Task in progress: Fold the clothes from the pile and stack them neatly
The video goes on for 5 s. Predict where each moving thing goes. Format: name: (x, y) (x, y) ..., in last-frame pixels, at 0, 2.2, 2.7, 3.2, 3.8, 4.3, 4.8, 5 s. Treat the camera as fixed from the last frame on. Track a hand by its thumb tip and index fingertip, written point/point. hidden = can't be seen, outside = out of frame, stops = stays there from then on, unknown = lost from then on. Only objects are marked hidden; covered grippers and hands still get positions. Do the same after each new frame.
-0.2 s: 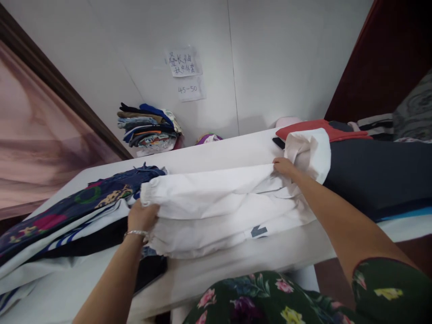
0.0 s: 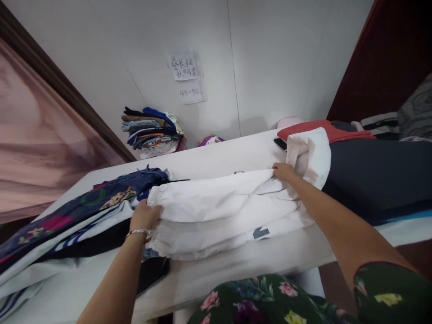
white hooded jacket with denim trim: (228, 209) (229, 209) (252, 201) (254, 199) (266, 202) (262, 204) stops
left hand: (160, 207)/(152, 203) (206, 211)/(204, 200) (225, 211)/(225, 200) (200, 195)/(193, 188) (203, 201)/(198, 193) (184, 200)/(180, 196) (181, 204)/(178, 204) (186, 204)/(179, 203)

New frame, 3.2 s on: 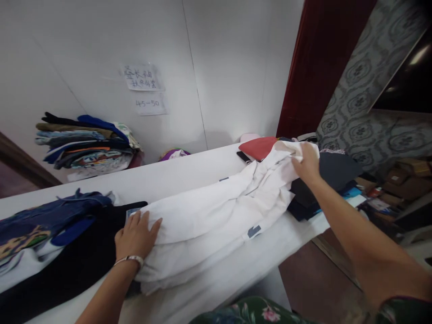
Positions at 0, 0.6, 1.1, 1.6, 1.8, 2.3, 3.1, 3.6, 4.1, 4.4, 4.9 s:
white hooded jacket with denim trim: (219, 214) (232, 215) (228, 218) (228, 217) (227, 217) (226, 216) (219, 222) (218, 221) (204, 223) (202, 224) (207, 217)
left hand: (158, 220)/(149, 213) (163, 227)/(156, 218) (136, 231)/(129, 226) (131, 236)/(127, 238) (137, 235)/(128, 236) (149, 249)/(141, 231) (142, 249)/(140, 233) (145, 239)/(136, 232) (122, 243)/(102, 236) (155, 234)/(145, 216) unknown
right hand: (290, 159)/(296, 147) (230, 198)/(228, 192) unknown

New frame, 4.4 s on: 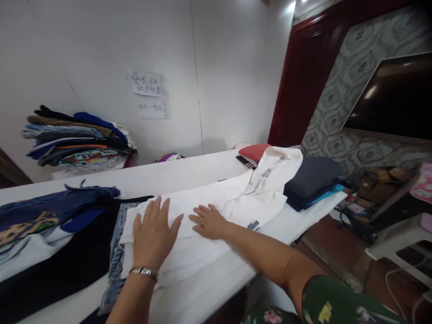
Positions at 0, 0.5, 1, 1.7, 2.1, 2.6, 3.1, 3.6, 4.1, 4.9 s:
white hooded jacket with denim trim: (215, 213) (214, 212) (213, 212) (205, 225) (203, 225) (207, 220) (203, 221) stops
right hand: (194, 229)/(189, 218) (277, 164)/(279, 157) unknown

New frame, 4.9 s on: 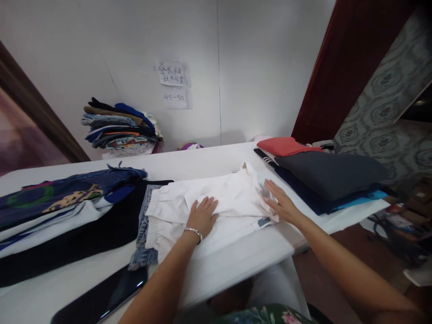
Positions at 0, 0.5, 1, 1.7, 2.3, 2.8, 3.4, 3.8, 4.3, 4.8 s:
left hand: (215, 214)/(218, 202) (216, 217)/(218, 202) (210, 216)/(218, 202) (207, 216)/(217, 204) (197, 211)/(206, 200) (191, 199)/(182, 187) (193, 200)/(188, 190) (209, 206)/(206, 195) stops
right hand: (265, 199)/(263, 183) (235, 178)/(237, 174) (244, 171)/(242, 172) (251, 210)/(247, 198) (246, 209)/(236, 201) (246, 208)/(237, 200) (243, 216)/(236, 209) (242, 211)/(235, 204) (236, 179)/(238, 173) (239, 177)/(238, 176)

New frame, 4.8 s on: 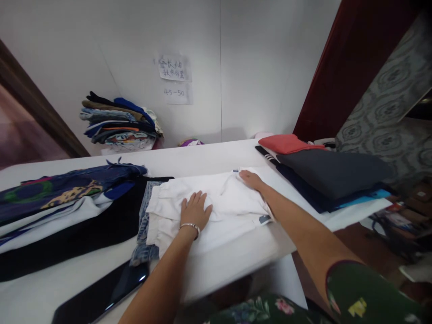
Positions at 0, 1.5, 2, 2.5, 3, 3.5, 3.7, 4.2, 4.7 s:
white hooded jacket with denim trim: (209, 208) (246, 202) (247, 203) (247, 203) (240, 205) (238, 203) (236, 203) (233, 203) (237, 203)
left hand: (209, 205)/(206, 194) (234, 216)/(230, 201) (232, 217)/(228, 203) (209, 194)/(203, 188) (216, 196)/(208, 185) unknown

